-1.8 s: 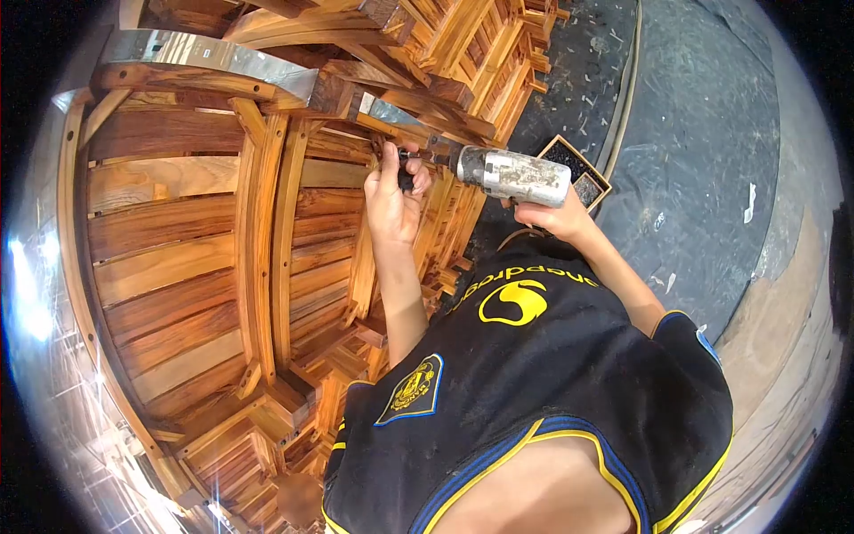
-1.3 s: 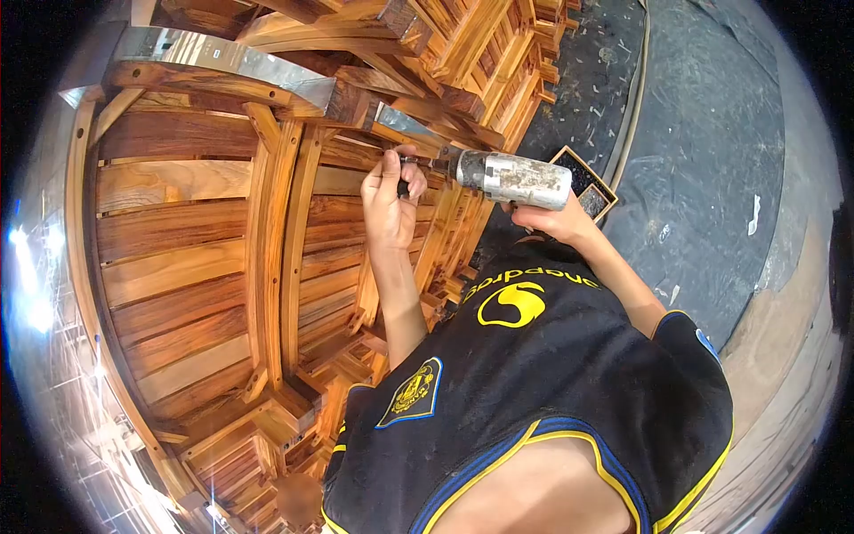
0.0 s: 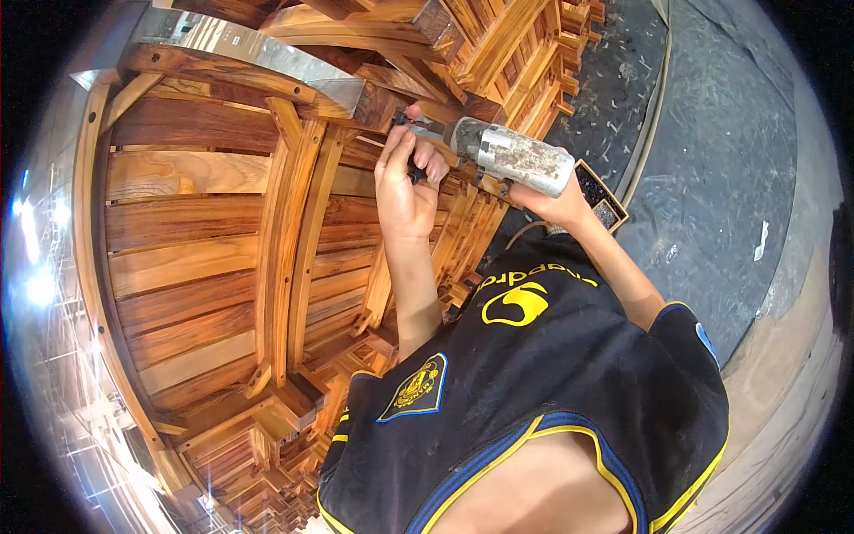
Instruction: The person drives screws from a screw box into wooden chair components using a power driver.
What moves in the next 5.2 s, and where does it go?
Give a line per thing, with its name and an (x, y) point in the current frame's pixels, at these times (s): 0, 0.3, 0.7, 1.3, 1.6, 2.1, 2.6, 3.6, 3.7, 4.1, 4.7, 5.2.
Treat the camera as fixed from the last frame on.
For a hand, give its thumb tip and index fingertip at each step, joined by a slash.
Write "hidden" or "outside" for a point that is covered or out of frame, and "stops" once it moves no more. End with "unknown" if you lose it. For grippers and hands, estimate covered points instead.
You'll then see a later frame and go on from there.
silver power driver: (515, 156) (516, 158) (515, 158) (515, 158) (515, 157) (512, 158) (513, 152) (505, 151) (506, 150) (509, 150) (516, 141) (543, 194)
handful of black foot glides and screws: (416, 172) (416, 174) (375, 176) (388, 156) (390, 158) (391, 159) (395, 158) (388, 169) (388, 172) (420, 208) (441, 222) (457, 226)
left hand: (411, 132)/(417, 111) (411, 134)/(417, 115) (361, 150)/(358, 142) (372, 139)/(333, 144) (376, 139)/(336, 147) (376, 143)/(338, 145) (376, 141)/(338, 150) (372, 147)/(335, 148) (370, 151)/(340, 147) (413, 192)/(424, 175) (442, 208)/(449, 194) (456, 212)/(464, 192)
right hand: (510, 191)/(501, 167) (510, 191)/(503, 170) (509, 195)/(499, 166) (510, 197)/(503, 166) (509, 195)/(501, 169) (505, 195)/(499, 167) (510, 194)/(500, 168) (504, 189)/(491, 159) (504, 190)/(492, 158) (503, 188)/(492, 159) (512, 187)/(501, 158) (538, 235)/(524, 208)

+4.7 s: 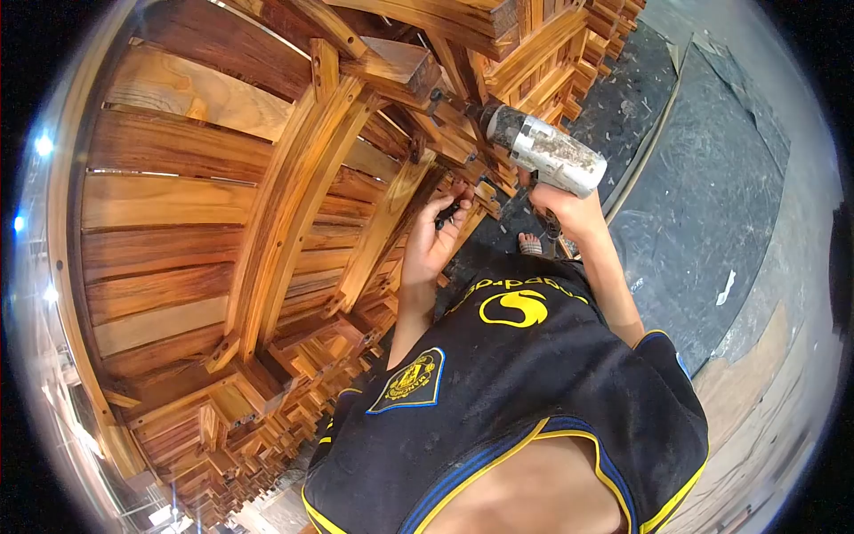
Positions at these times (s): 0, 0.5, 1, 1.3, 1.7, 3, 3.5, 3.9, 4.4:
silver power driver: (546, 151) (558, 206) (572, 234) (572, 242) (566, 248) (555, 241) (546, 244) stops
handful of black foot glides and screws: (446, 214) (462, 220) (479, 237) (480, 231) (469, 236) (460, 222) (453, 213) stops
left hand: (450, 200)/(459, 188) (465, 207)/(476, 189) (480, 210)/(496, 202) (474, 210)/(492, 206) (459, 206)/(474, 215) (459, 203)/(470, 189) (451, 190)/(463, 175) (447, 198)/(459, 181) (448, 183)/(460, 176)
right hand: (532, 192)/(528, 163) (545, 243)/(538, 215) (556, 271)/(551, 236) (555, 278)/(552, 245) (554, 283)/(552, 252) (546, 274)/(545, 242) stops

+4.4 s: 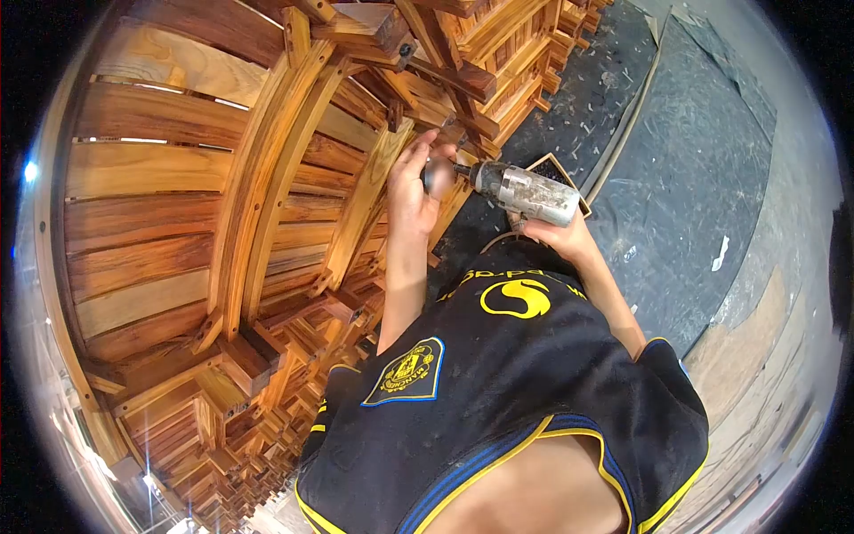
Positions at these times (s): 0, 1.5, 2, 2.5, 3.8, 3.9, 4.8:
silver power driver: (527, 194) (542, 190) (547, 190) stops
handful of black foot glides and screws: (428, 176) (451, 213) (451, 196) (447, 194) (438, 176) (438, 174) (453, 160)
left hand: (421, 142)/(433, 136) (442, 195)/(455, 189) (444, 180)/(455, 178) (447, 170)/(459, 168) (423, 151)/(448, 156) (421, 149)/(446, 152) (438, 122)/(454, 124)

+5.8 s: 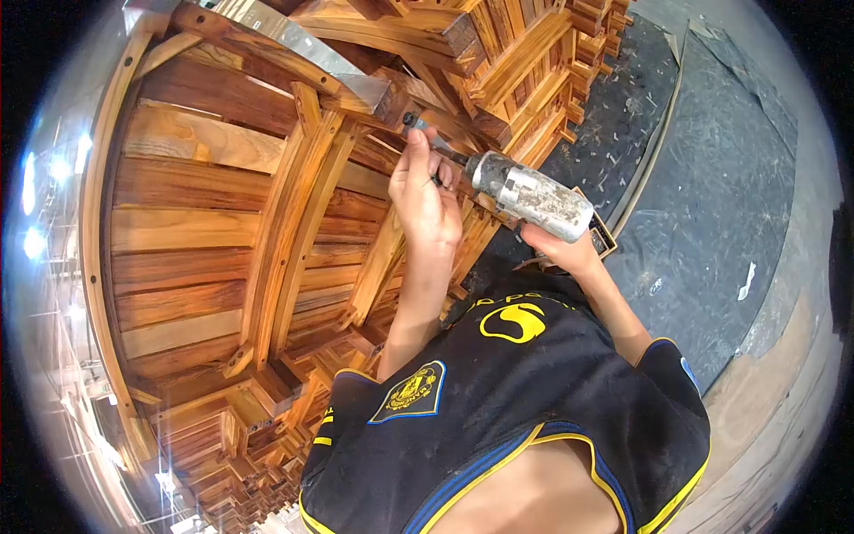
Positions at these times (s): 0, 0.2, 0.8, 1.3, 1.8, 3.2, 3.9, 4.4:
silver power driver: (532, 196) (524, 178) (519, 164) (523, 165) (527, 167) (514, 164) (509, 163) (514, 153)
handful of black foot glides and screws: (438, 179) (423, 166) (416, 164) hidden hidden hidden hidden hidden
black foot glide with screw: (434, 140) (409, 122) (400, 115) (407, 116) (405, 119) (409, 121) (409, 120) hidden
left hand: (411, 136)/(431, 129) (402, 125)/(422, 112) (395, 119)/(413, 104) (311, 144)/(290, 131) (338, 113)/(309, 108) (336, 125)/(303, 107) (334, 129)/(294, 117) (336, 123)/(298, 111)
right hand: (524, 234)/(520, 207) (514, 211)/(516, 182) (508, 200)/(504, 175) (514, 205)/(510, 182) (517, 209)/(512, 180) (505, 209)/(504, 182) (502, 206)/(502, 178) (511, 200)/(503, 174)

